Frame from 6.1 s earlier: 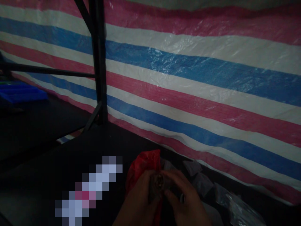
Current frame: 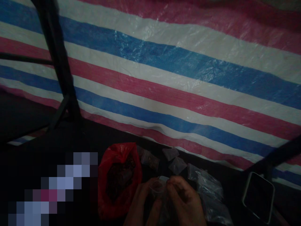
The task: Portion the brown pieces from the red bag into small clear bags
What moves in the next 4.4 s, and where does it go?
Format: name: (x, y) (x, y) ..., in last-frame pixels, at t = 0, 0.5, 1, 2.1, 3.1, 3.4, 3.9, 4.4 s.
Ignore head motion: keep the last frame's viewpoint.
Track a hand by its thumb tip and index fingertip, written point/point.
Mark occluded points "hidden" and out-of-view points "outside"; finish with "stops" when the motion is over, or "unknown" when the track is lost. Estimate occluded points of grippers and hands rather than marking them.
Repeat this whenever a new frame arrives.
small clear zip bag of brown pieces: (160, 193) (79, 178) (95, 182) (118, 175) (107, 175) (117, 177) (118, 186) (103, 196)
right hand: (166, 181)/(163, 188) (127, 174)/(120, 172) (127, 174)/(125, 169) (124, 169)/(128, 159) (123, 173)/(120, 168) (127, 172)/(122, 171) (129, 184)/(126, 179) (113, 193)/(113, 185)

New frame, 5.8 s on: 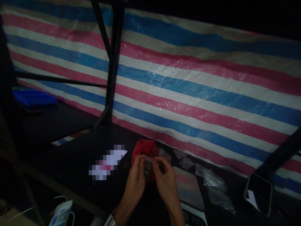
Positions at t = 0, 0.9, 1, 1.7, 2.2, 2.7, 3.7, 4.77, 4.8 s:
small clear zip bag of brown pieces: (149, 166) (149, 168) (149, 169) (153, 169) (189, 183) (159, 151) stops
left hand: (146, 157)/(149, 160) (148, 162)/(150, 164) (149, 163)/(150, 164) (152, 159)/(150, 161) (150, 159)/(151, 154) (151, 170)/(154, 165) (165, 165)/(170, 164) (166, 178)/(174, 181) (167, 178)/(175, 181)
right hand: (153, 160)/(151, 160) (152, 162)/(149, 162) (151, 162)/(149, 163) (154, 161)/(152, 161) (193, 168)/(192, 170) (216, 173)/(210, 169) (195, 173)/(190, 170) (183, 155)/(184, 152) (184, 156)/(185, 152)

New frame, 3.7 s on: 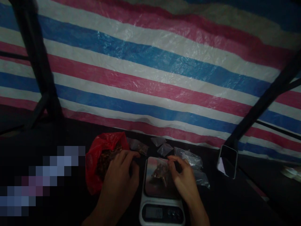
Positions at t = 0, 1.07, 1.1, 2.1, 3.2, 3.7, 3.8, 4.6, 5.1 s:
small clear zip bag: (165, 149) (162, 148) (162, 148) (82, 156) (70, 163) (69, 154) (71, 154) (92, 148) (69, 151)
left hand: (132, 160)/(139, 156) (133, 176)/(143, 177) (134, 176)/(144, 177) (95, 148)/(94, 143) (87, 154)/(89, 149) (83, 148)/(76, 140) (88, 147)/(79, 140) (106, 150)/(104, 136) (79, 144)/(78, 141)
right hand: (170, 160)/(166, 157) (160, 141)/(162, 138) (161, 142)/(162, 138) (113, 155)/(112, 155) (113, 158)/(103, 159) (103, 159)/(106, 154) (102, 156)/(107, 150) (102, 148)/(80, 148) (119, 156)/(109, 156)

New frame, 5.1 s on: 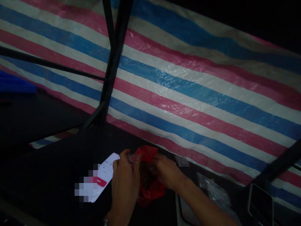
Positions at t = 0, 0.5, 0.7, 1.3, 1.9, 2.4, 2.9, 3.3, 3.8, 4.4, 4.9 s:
small clear zip bag: (134, 159) (129, 161) (137, 161) (154, 166) (133, 163) (132, 169) (143, 167) (148, 169) (137, 169) (138, 185) (132, 174)
left hand: (139, 155)/(130, 150) (136, 152)/(132, 153) (143, 157)/(136, 150) (152, 166)/(151, 152) (141, 159)/(137, 161) (137, 162)/(136, 167) (147, 168)/(145, 161) (148, 169)/(148, 162) (136, 168)/(137, 171) (134, 182)/(136, 183) (134, 175)/(136, 174)
right hand: (158, 171)/(149, 169) (147, 169)/(141, 167) (148, 168)/(146, 165) (162, 169)/(150, 163) (159, 172)/(149, 167) (150, 178)/(143, 172) (156, 170)/(154, 162) (155, 172)/(145, 169) (159, 175)/(149, 176) (151, 173)/(150, 163) (152, 172)/(147, 168)

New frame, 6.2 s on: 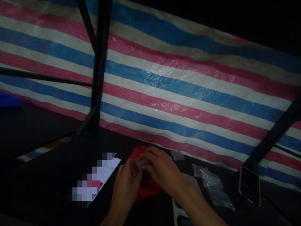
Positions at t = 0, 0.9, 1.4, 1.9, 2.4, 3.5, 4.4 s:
small clear zip bag: (138, 166) (125, 169) (134, 167) (132, 168) (136, 163) (126, 169) (135, 170)
left hand: (139, 167)/(138, 165) (131, 166)/(131, 165) (136, 166)/(138, 167) (135, 165)/(136, 164) (138, 165)/(131, 154) (133, 164)/(131, 163) (139, 166)/(138, 164)
right hand: (147, 164)/(138, 158) (144, 170)/(139, 166) (146, 166)/(141, 159) (147, 163)/(143, 155) (149, 161)/(144, 160) (145, 172)/(140, 165) (150, 165)/(142, 158)

